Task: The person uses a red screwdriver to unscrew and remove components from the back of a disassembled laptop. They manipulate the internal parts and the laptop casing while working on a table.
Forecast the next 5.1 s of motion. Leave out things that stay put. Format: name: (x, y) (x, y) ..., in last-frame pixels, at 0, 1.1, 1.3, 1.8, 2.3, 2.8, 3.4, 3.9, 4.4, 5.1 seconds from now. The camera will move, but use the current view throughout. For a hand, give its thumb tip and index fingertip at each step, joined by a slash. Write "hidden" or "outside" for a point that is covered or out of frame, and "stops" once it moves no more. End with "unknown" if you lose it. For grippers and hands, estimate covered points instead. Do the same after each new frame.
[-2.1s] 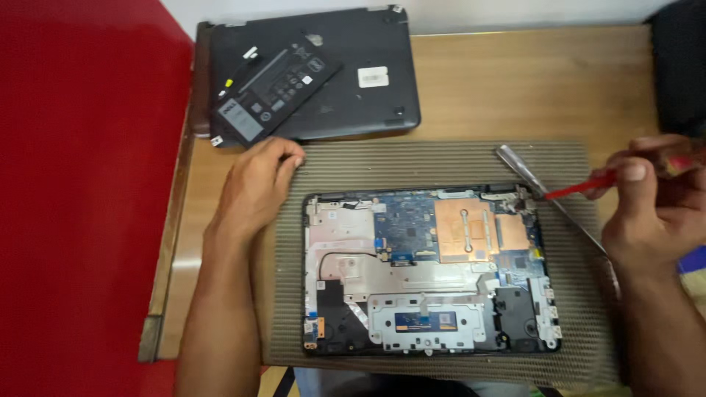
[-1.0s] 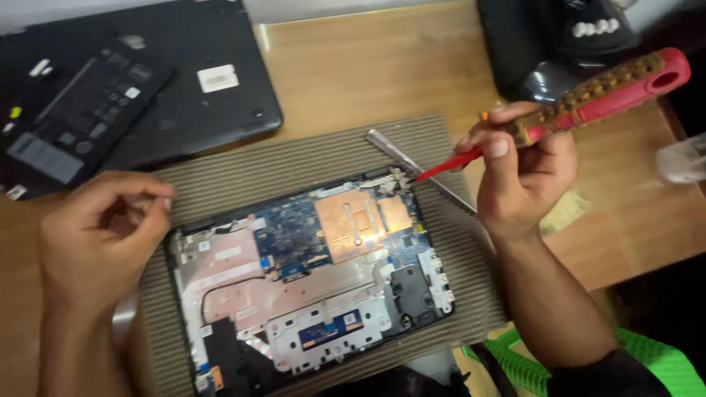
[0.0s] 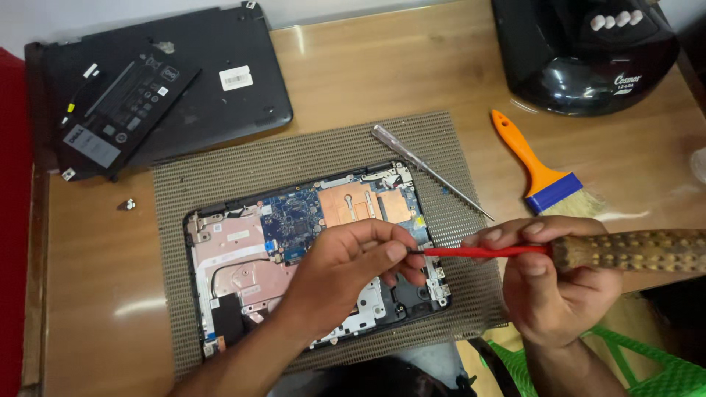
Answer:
red screwdriver: (585, 251) (605, 274) (616, 261) (529, 176) (492, 188) (488, 203) (485, 202) (483, 201) (481, 230) (462, 231)
left hand: (403, 252)/(414, 254) (440, 269)/(447, 265) (451, 271)/(463, 271) (438, 252)/(447, 226) (432, 246)/(435, 230) (436, 245)/(444, 229) (438, 244)/(441, 234) (439, 259)/(442, 228) (442, 252)/(436, 246) (423, 261)/(434, 243)
right hand: (535, 263)/(537, 241) (525, 263)/(547, 283) (529, 254)/(556, 268) (468, 219)/(491, 210) (446, 224)/(469, 215) (443, 236)/(463, 228) (441, 234)/(464, 227) (439, 233)/(462, 228) (495, 271)/(460, 245) (460, 258)/(475, 222)

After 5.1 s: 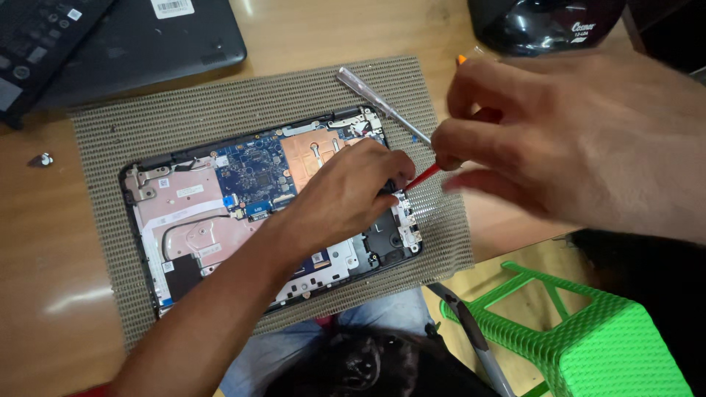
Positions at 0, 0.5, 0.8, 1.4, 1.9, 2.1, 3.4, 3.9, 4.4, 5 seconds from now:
red screwdriver: (443, 163) (440, 171) (440, 168) (452, 170) (455, 172) (460, 166) hidden hidden (499, 169) (555, 192)
left hand: (397, 209)/(408, 189) (395, 209)/(406, 191) (395, 209)/(408, 190) (395, 208)/(406, 187) (393, 209)/(408, 189) (395, 209)/(408, 190) (345, 135)/(340, 127) (137, 133)/(143, 132) (107, 145)/(113, 144) (215, 225)/(219, 219)
right hand: (442, 190)/(455, 154) (440, 183)/(481, 148) (441, 179)/(492, 148) (470, 191)/(457, 157) (459, 185)/(467, 163) (462, 186)/(478, 133) unknown

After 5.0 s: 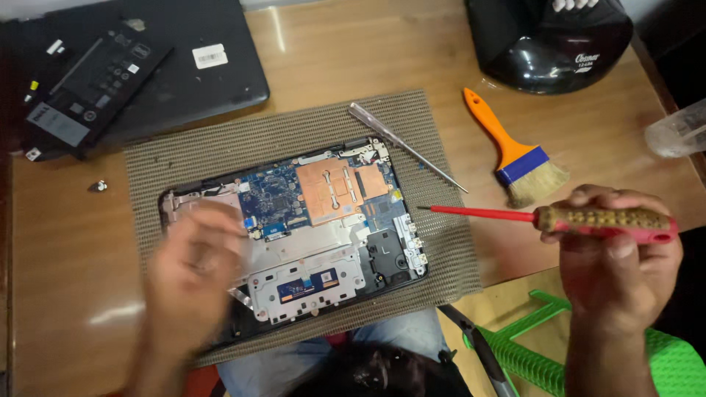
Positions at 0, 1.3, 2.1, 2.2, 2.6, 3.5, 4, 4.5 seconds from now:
red screwdriver: (557, 218) (528, 273) (455, 198) (453, 195) (455, 197) (438, 222) stops
left hand: (236, 247)/(239, 241) (393, 288)/(394, 283) (411, 253)/(410, 255) (411, 253)/(408, 256) (410, 252)/(407, 257) (421, 253)/(416, 250) (422, 250)/(418, 246) (418, 254)/(424, 242)
right hand: (617, 249)/(610, 212) (565, 297)/(548, 261) (429, 227)/(468, 153) (426, 226)/(460, 152) (428, 229)/(463, 156) (441, 245)/(436, 186) (421, 233)/(443, 184) (443, 241)/(454, 184)

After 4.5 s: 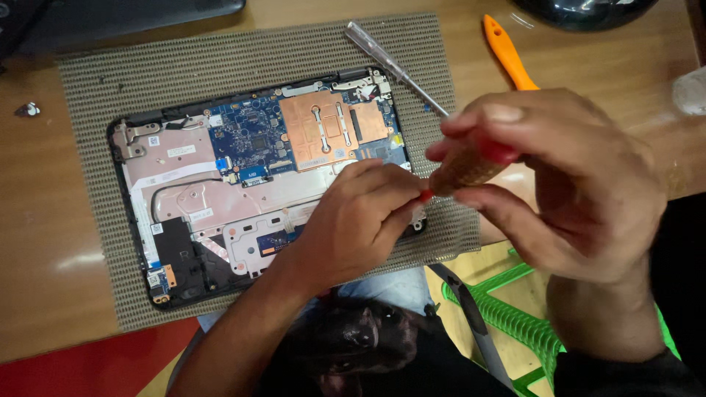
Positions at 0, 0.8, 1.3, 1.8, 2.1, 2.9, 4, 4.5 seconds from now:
red screwdriver: (463, 169) (465, 175) (465, 187) (466, 197) (464, 180) (493, 183) (506, 72) (504, 76)
left hand: (423, 210)/(430, 198) (426, 213)/(429, 205) (424, 216)/(435, 204) (425, 215)/(435, 208) (426, 217)/(431, 206) (416, 208)/(430, 195) (412, 172)/(419, 156) (409, 172)/(418, 155)
right hand: (466, 196)/(497, 120) (471, 201)/(489, 133) (456, 213)/(484, 156) (457, 244)/(468, 162) (468, 207)/(485, 146) (510, 193)/(529, 132) (489, 75)/(509, 17) (488, 78)/(503, 14)

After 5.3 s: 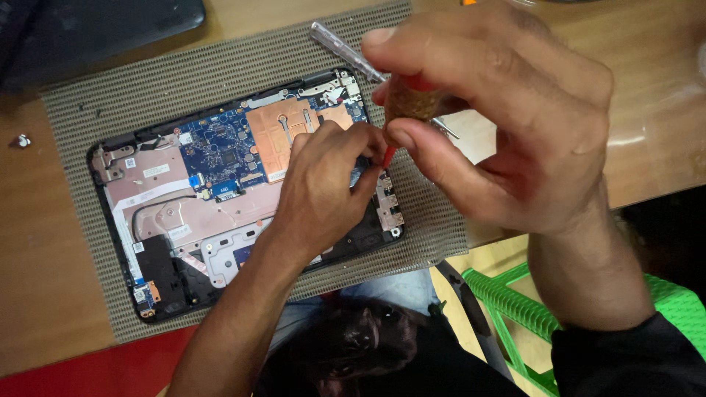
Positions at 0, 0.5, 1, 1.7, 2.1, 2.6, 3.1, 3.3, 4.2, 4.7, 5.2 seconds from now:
red screwdriver: (410, 105) (405, 101) (422, 110) (426, 105) (429, 121) (426, 109) (427, 108) (431, 111) (421, 117) (474, 139) (593, 65)
left hand: (376, 178)/(383, 164) (373, 176)/(377, 167) (371, 179)/(383, 162) (373, 173)/(381, 162) (370, 178)/(380, 161) (372, 174)/(381, 159) (375, 174)/(381, 160) (386, 184)/(383, 161) (372, 182)/(382, 160) (375, 171)/(391, 161) (387, 167)/(402, 154)
right hand: (388, 108)/(387, 48) (370, 114)/(377, 46) (418, 129)/(425, 39) (395, 153)/(422, 39) (382, 164)/(429, 50) (423, 138)/(454, 27) (429, 132)/(439, 25) (411, 138)/(452, 46) (435, 137)/(421, 59) (514, 158)/(490, 110) (610, 112)/(617, 91)

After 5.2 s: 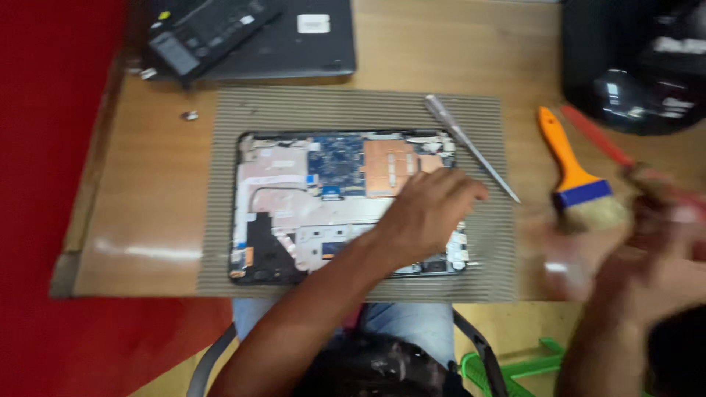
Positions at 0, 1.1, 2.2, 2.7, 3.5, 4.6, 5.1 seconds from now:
red screwdriver: (645, 179) (488, 206) (493, 190) stops
opened laptop with exposed motherboard: (347, 206) (347, 206) (347, 206) (347, 206) (353, 201) (364, 150) (372, 145)
left hand: (469, 211)/(485, 204) (277, 110)/(284, 114) (154, 85)/(163, 93) (162, 84)/(173, 102) (254, 198)/(245, 215) (234, 141)/(236, 150) (228, 149)/(237, 154)
right hand: (658, 215)/(665, 201) (491, 228)/(500, 237) unknown

